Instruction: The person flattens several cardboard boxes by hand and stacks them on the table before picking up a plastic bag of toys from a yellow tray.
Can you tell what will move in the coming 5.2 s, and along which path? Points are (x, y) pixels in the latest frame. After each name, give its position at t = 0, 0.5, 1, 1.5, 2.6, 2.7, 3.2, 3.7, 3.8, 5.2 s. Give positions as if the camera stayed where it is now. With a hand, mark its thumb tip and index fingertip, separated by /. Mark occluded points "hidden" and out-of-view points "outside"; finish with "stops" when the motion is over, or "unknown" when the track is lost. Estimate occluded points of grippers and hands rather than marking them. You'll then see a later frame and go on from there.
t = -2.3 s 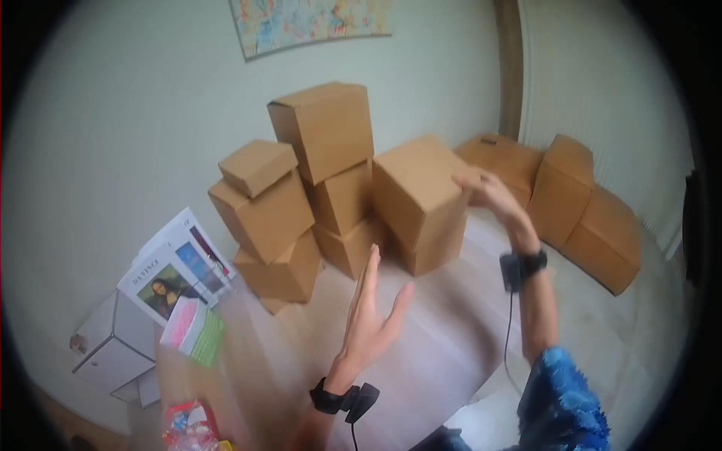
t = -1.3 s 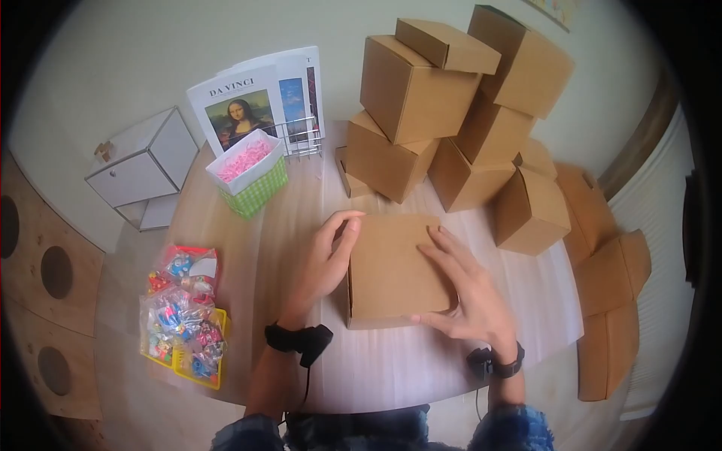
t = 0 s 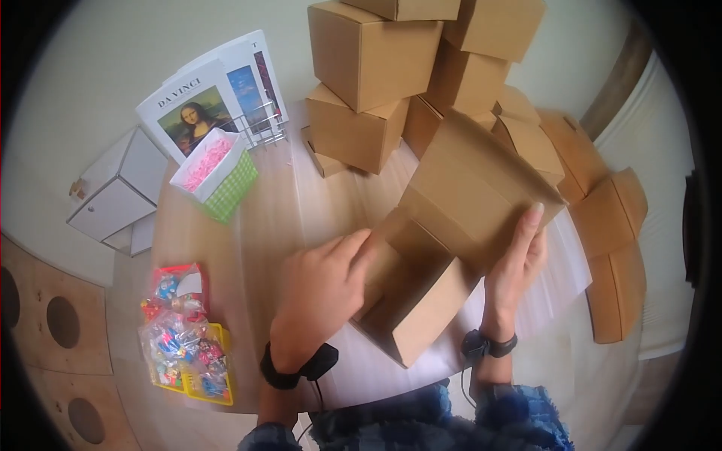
brown cardboard box: (423, 271) (424, 244) (396, 261) (449, 281) (429, 281) (427, 282) (424, 300) (384, 327) (381, 329) (411, 309)
left hand: (370, 257)/(363, 231) (342, 249)/(339, 236) (413, 298)/(400, 274) (379, 329)/(376, 284) (409, 381)/(367, 329) (403, 380)/(358, 329) (368, 378)/(361, 344) (338, 338)/(303, 295) (329, 339)/(294, 295) (357, 330)/(340, 295)
right hand: (537, 207)/(510, 203) (453, 260)/(490, 212) (385, 360)/(377, 330) (467, 339)/(458, 316) (478, 311)/(461, 299) (474, 313)/(456, 303) (479, 327)/(467, 306) (443, 350)/(434, 334) (439, 358)/(431, 340) (446, 285)/(478, 245)

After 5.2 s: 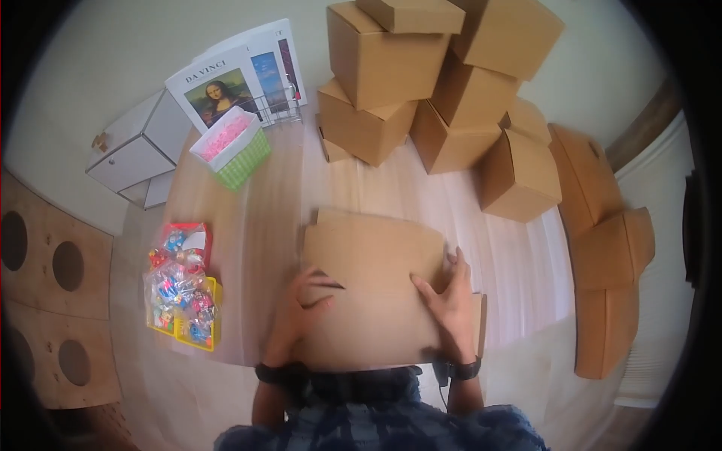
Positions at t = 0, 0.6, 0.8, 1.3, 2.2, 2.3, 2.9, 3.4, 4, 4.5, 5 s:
brown cardboard box: (375, 293) (351, 280) stops
small flat cardboard box: (411, 15) (411, 15) (411, 15) (411, 15) (411, 15) outside (288, 93) (296, 156) stops
brown cardboard box: (508, 36) (508, 36) (508, 36) (508, 36) (508, 36) (508, 36) (508, 36) (508, 36) (497, 24) (521, 41) (362, 264)
left hand: (330, 303)/(320, 270) (366, 299)/(365, 264) (356, 296)/(357, 263) (301, 221)/(309, 213) (324, 236)/(323, 234) (325, 238)/(325, 234) (325, 240)/(326, 235) (327, 245)/(327, 237) (327, 247)/(329, 239) (368, 240)/(368, 218) (321, 305)/(322, 263)
right hand: (418, 280)/(457, 249) (384, 310)/(391, 282) (368, 282)/(378, 251) (371, 267)/(375, 245) (442, 75)/(417, 18) (444, 40)/outside (353, 132)/(322, 104) (304, 190)/(291, 167) outside (540, 62)/(603, 32) (364, 335)/(367, 259)

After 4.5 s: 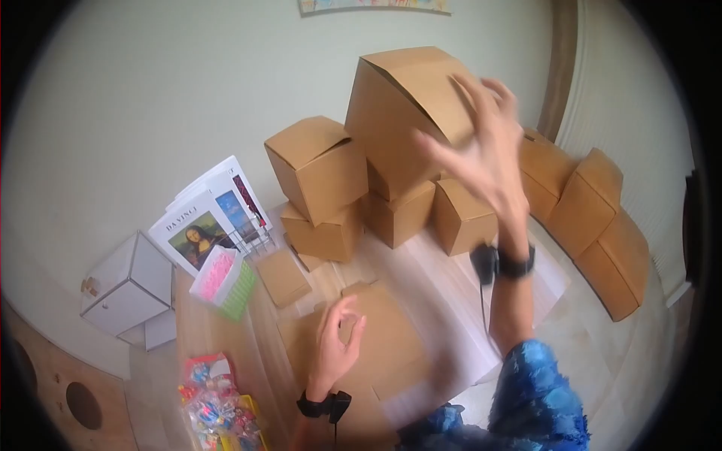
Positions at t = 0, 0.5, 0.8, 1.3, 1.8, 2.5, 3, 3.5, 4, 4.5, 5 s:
brown cardboard box: (412, 118) (366, 340) (362, 342) (344, 357) (319, 371) (322, 362) (358, 390) (359, 360) (374, 358) (388, 351) (402, 326)
left hand: (362, 319)/(356, 304) (347, 380)/(335, 348) (342, 387)/(316, 349) (291, 367)/(276, 348) (311, 393)/(304, 376) (330, 419)/(328, 407) (319, 425)/(317, 413) (324, 424)/(324, 413) (319, 396)/(305, 363) (325, 393)/(320, 361) (287, 366)/(293, 357)
right hand: (422, 145)/(461, 78) (390, 388)/(367, 332) (377, 379)/(380, 307) (375, 357)/(393, 295) (373, 398)/(369, 319) (361, 413)/(334, 367) (402, 393)/(393, 376) (452, 336)/(434, 360) (431, 386)/(416, 374) (420, 386)/(417, 378) (451, 377)/(446, 365)

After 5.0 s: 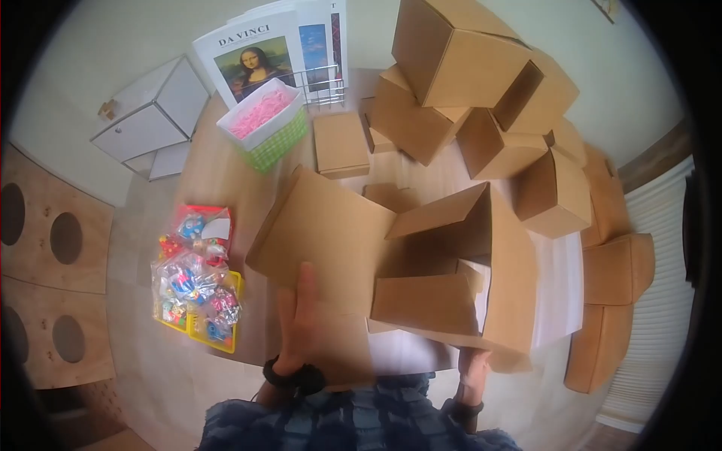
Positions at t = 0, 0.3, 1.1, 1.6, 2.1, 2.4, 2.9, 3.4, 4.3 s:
brown cardboard box: (446, 271) (429, 299) (358, 341) (383, 293) (373, 282) (373, 289) (398, 248) (356, 273) (362, 279)
left hand: (313, 270)/(321, 256) (333, 289)/(319, 253) (294, 326)/(308, 319) (316, 328)/(310, 295) (335, 298)/(311, 264) (317, 319)/(279, 291) (319, 304)/(288, 271) (283, 295)/(294, 272) (308, 287)/(284, 265)
right hand: (458, 351)/(460, 335) (453, 350)/(455, 333) (396, 378)/(388, 359) (399, 370)/(394, 344) (411, 400)/(407, 368) (427, 295)/(448, 264) (495, 267)/(504, 251) (430, 260)/(419, 241) (416, 279)/(426, 249)

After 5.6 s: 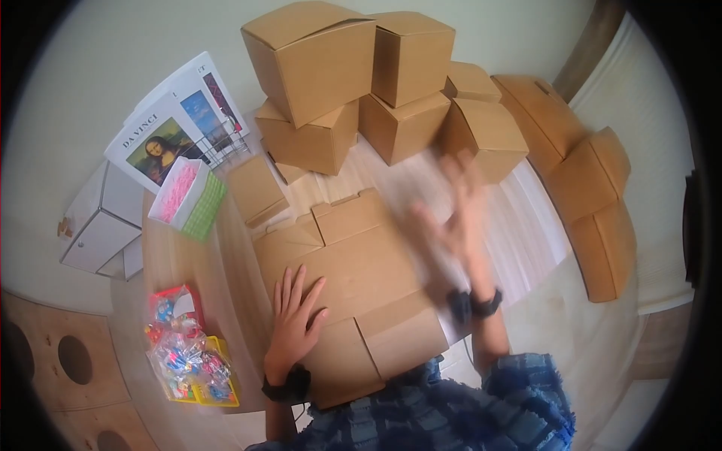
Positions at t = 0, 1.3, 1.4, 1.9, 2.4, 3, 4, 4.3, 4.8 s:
brown cardboard box: (485, 139) (468, 169) (464, 166) (326, 314) (339, 316) (324, 346) (387, 290) (387, 293) (367, 280)
left hand: (325, 312)/(323, 281) (324, 313)/(320, 283) (324, 315)/(316, 284) (284, 358)/(286, 330) (305, 362)/(302, 327) (258, 411)/(268, 331) (339, 374)/(343, 344) (344, 428)/(360, 392) (305, 410)/(287, 344)
right hand: (420, 205)/(448, 160) (480, 187)/(497, 127) (483, 203)/(510, 132) (378, 383)/(384, 257) (396, 324)/(383, 277) (467, 313)/(399, 287) (449, 296)/(445, 257) (469, 284)/(471, 260) (449, 316)/(469, 273)

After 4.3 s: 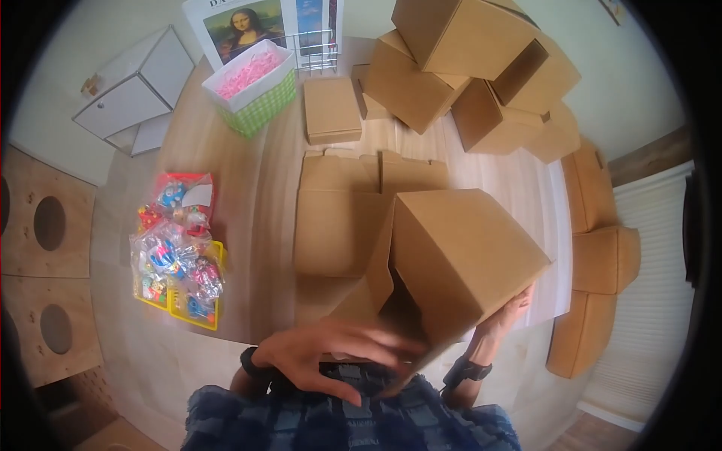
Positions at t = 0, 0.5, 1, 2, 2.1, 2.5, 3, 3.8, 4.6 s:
brown cardboard box: (451, 271) (432, 249) (386, 259) (460, 318) (432, 303) (399, 273) (375, 263) (378, 265) (383, 260)
left hand: (368, 402)/(403, 366) (321, 368)/(328, 285) (330, 280)/(292, 226) (363, 375)/(401, 357) (334, 356)/(369, 338) (340, 286)/(343, 246) (317, 275)/(302, 237) (353, 277)/(358, 234) (366, 282)/(372, 242)
right hand: (518, 294)/(518, 274) (486, 316)/(508, 285) (452, 282)/(466, 282) (513, 307)/(518, 305) (500, 302)/(509, 301) (502, 270)/(540, 225) (427, 253)/(449, 241) (419, 256)/(456, 244) (531, 58)/(583, 36)

